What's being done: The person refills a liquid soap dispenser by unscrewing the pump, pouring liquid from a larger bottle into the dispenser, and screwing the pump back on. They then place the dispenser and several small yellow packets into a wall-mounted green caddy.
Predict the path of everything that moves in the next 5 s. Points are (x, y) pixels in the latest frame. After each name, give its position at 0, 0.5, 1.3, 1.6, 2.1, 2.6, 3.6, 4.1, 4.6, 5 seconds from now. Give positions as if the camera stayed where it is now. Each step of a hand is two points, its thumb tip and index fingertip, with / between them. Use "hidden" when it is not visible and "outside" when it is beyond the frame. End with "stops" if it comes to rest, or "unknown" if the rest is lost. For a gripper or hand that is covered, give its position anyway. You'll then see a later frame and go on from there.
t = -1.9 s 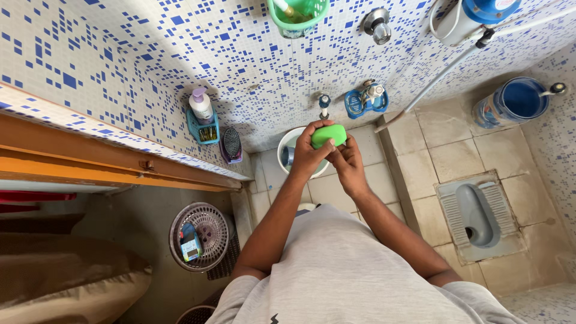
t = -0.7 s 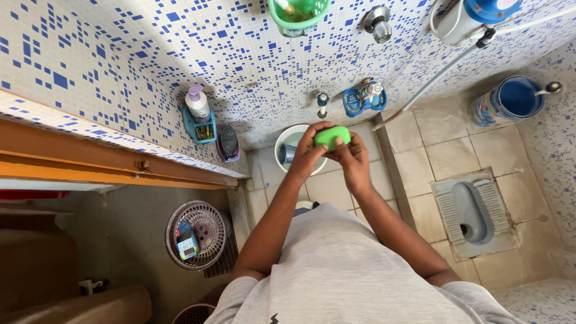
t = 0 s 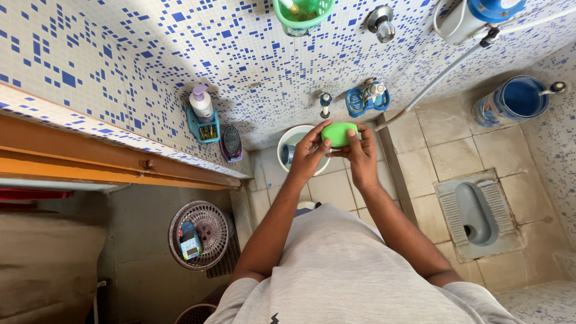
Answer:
left hand: (330, 142)/(330, 123) (319, 133)/(325, 125) (320, 130)/(320, 113) (332, 137)/(328, 119) (317, 127)/(322, 118) (329, 131)/(328, 121) (326, 130)/(326, 124) (330, 130)/(329, 124) (333, 129)/(332, 125) (316, 122)/(329, 125)
right hand: (353, 133)/(349, 127) (347, 136)/(345, 142) (337, 144)/(336, 129) (346, 137)/(331, 142) (341, 141)/(329, 142) (349, 137)/(337, 139) (350, 137)/(339, 138) (351, 139)/(343, 133) (353, 138)/(344, 135) (354, 139)/(349, 129)

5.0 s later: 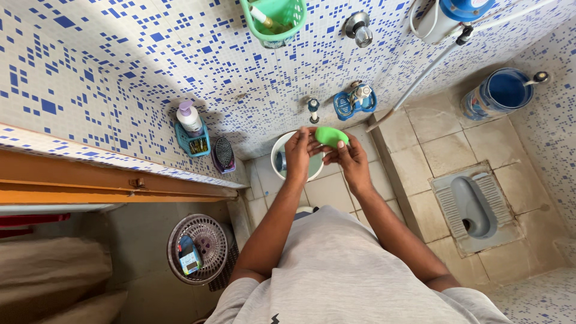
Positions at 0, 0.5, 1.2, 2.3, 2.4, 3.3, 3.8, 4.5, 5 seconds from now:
green soap bar: (331, 137) (312, 135) (343, 124) (350, 71) (348, 69) (333, 101) stops
left hand: (303, 128)/(316, 130) (309, 135)/(305, 119) (337, 130)/(336, 122) (332, 132)/(333, 129) (330, 132)/(330, 130) (276, 147)/(281, 143) (246, 171)/(237, 152) (220, 190)/(214, 179) (214, 215)/(210, 205)
right hand: (341, 142)/(336, 133) (333, 152)/(331, 138) (344, 143)/(345, 137) (350, 94)/(353, 92) (348, 95)/(352, 94) (284, 157)/(282, 151) (241, 163)/(238, 158) (221, 190)/(215, 182) (217, 198)/(208, 190)

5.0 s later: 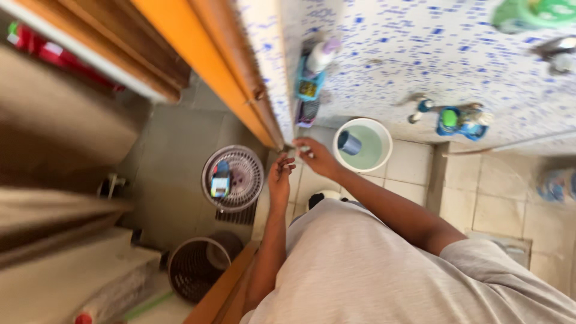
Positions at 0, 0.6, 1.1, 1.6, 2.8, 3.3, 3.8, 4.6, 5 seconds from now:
cream soap dispenser bottle: outside outside outside outside outside outside outside outside (487, 92)
left hand: (286, 166)/(286, 154) (364, 121)/(368, 111) (451, 56)/(462, 45) outside outside outside outside outside (485, 88)/(485, 63)
right hand: (299, 152)/(295, 141) (486, 3)/outside outside outside outside unknown

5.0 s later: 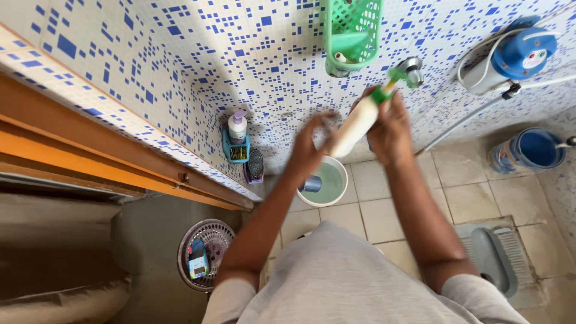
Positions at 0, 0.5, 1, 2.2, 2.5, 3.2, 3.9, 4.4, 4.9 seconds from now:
cream soap dispenser bottle: (355, 127) (330, 185) (331, 206) (322, 193) (322, 193) (324, 196) (332, 198) (334, 194) (340, 193)
green dispenser pump with tube: (387, 86) (356, 165) (352, 178) (327, 164) (327, 163) (325, 164) (316, 178) (309, 174) (298, 174)
left hand: (338, 131)/(332, 113) (331, 197)/(326, 175) (337, 222)/(338, 204) (332, 192)/(320, 174) (331, 194)/(318, 170) (316, 189)/(314, 170) (330, 190)/(327, 172) (316, 182)/(315, 168) (307, 184)/(299, 167)
right hand: (383, 103)/(376, 88) (333, 167)/(328, 169) (343, 194)/(320, 174) (340, 177)/(340, 169) (339, 179)/(335, 169) (321, 204)/(317, 180) (322, 205)/(322, 185) (322, 204)/(325, 181) (327, 202)/(332, 179)

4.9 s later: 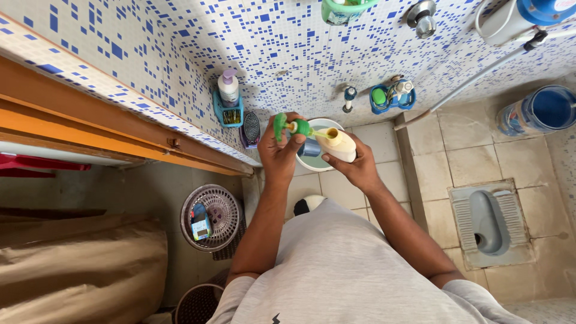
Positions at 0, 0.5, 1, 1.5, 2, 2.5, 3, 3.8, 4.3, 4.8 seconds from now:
cream soap dispenser bottle: (338, 146) (345, 144) (350, 141) (361, 136) (365, 134) (346, 141) (346, 144) (345, 143) (345, 145) (356, 138)
green dispenser pump with tube: (293, 127) (286, 134) (278, 136) (288, 141) (298, 144) (310, 136) (318, 138) (317, 139) (320, 146) (322, 145)
left hand: (304, 137)/(295, 119) (298, 142)/(290, 133) (290, 144)/(280, 129) (301, 148)/(289, 133) (306, 150)/(297, 136) (317, 143)/(309, 126) (328, 146)/(317, 128) (310, 142)/(315, 130) (320, 145)/(321, 139) (320, 145)/(322, 139)
right hand: (325, 159)/(331, 135) (331, 155)/(337, 132) (334, 153)/(339, 132) (342, 147)/(348, 127) (347, 145)/(353, 126) (333, 154)/(337, 135) (332, 157)/(338, 137) (330, 156)/(336, 136) (332, 157)/(337, 136) (341, 150)/(348, 131)

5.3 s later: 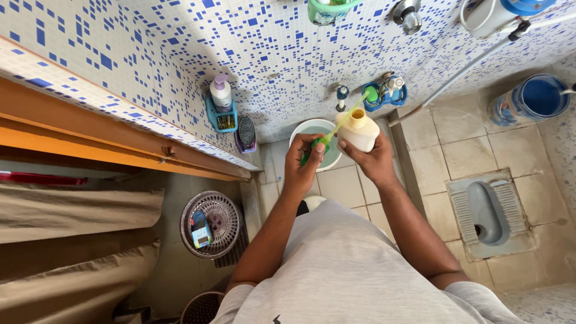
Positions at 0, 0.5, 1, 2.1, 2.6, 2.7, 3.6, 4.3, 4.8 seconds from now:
cream soap dispenser bottle: (358, 131) (366, 127) (367, 123) (379, 117) (362, 133) (359, 135) (350, 141) (349, 139) (353, 135)
left hand: (320, 146)/(321, 139) (326, 150)/(325, 141) (325, 151)/(322, 141) (323, 150)/(324, 143) (318, 145)/(319, 130) (325, 146)/(320, 130) stops
right hand: (343, 144)/(348, 126) (349, 141)/(355, 121) (349, 137)/(357, 115) (359, 128)/(368, 107) (347, 145)/(353, 126) (345, 147)/(350, 129) (336, 153)/(343, 132) (336, 152)/(342, 133) (340, 149)/(347, 128)

